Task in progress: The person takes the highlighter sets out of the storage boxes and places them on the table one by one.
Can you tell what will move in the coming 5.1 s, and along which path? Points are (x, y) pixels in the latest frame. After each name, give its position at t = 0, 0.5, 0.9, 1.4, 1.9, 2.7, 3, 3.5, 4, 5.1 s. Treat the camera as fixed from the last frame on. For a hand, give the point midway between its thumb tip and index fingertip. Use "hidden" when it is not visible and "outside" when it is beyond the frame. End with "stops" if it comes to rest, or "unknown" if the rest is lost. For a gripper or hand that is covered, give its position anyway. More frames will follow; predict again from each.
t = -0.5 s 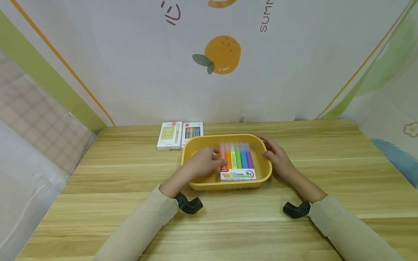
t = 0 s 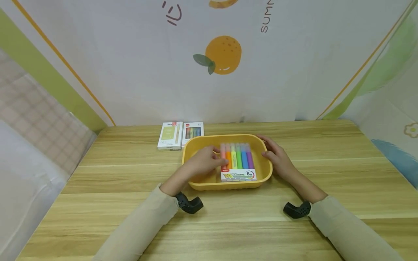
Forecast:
left hand: (221, 158) (223, 157) (223, 156) (223, 155) (222, 149) (229, 156) (229, 155) (228, 154) (227, 152) (224, 148)

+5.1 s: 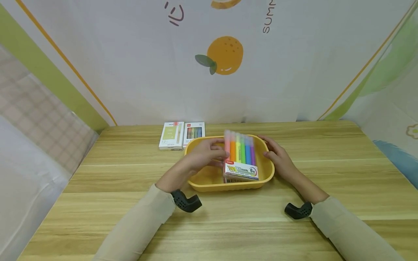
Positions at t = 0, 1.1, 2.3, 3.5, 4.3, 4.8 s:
rainbow neon highlighter pack: (240, 155) (231, 142) (211, 126) (188, 115) (179, 115) (177, 117)
left hand: (225, 148) (214, 135) (193, 121) (169, 112) (160, 112) (158, 113)

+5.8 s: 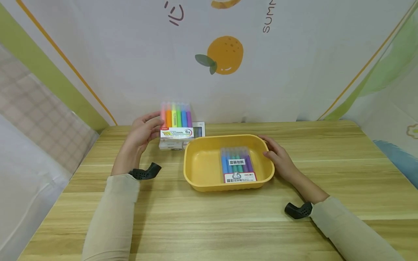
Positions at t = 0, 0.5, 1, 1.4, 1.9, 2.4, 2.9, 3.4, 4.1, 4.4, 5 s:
rainbow neon highlighter pack: (176, 121) (179, 122) (179, 122) (182, 124) (183, 125) (180, 124) (174, 123) (163, 121) (152, 120) (147, 122) (143, 125)
left hand: (159, 116) (161, 118) (163, 119) (166, 121) (166, 121) (164, 120) (157, 119) (145, 117) (134, 117) (130, 118) (127, 121)

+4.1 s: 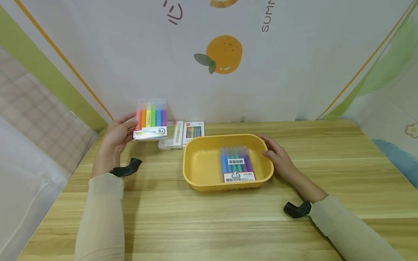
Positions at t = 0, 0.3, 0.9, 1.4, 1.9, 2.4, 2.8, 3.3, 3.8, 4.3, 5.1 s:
rainbow neon highlighter pack: (151, 120) (146, 122) (142, 125) (142, 130) (145, 134) (147, 135) stops
left hand: (133, 117) (128, 117) (126, 121) (126, 126) (128, 130) (133, 130) (135, 133) (135, 134) (134, 134) (136, 126) (163, 114)

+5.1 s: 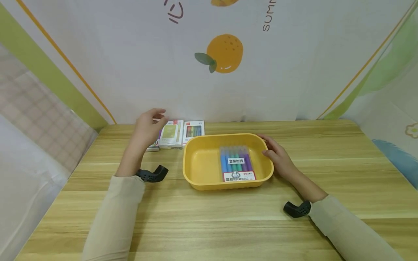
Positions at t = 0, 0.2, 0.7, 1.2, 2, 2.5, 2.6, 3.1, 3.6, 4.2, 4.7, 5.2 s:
left hand: (163, 114) (167, 114) (177, 117) (185, 122) (196, 130) (199, 130) (200, 130) (206, 133) (212, 138) (214, 140) (220, 138) (215, 135)

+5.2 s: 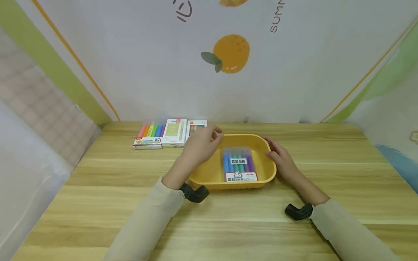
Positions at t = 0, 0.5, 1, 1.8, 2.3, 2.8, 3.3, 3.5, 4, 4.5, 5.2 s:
left hand: (219, 135) (221, 154) (222, 160) (228, 166) (230, 166) (235, 163) (237, 162) (236, 163) (236, 163) (234, 161) (231, 149)

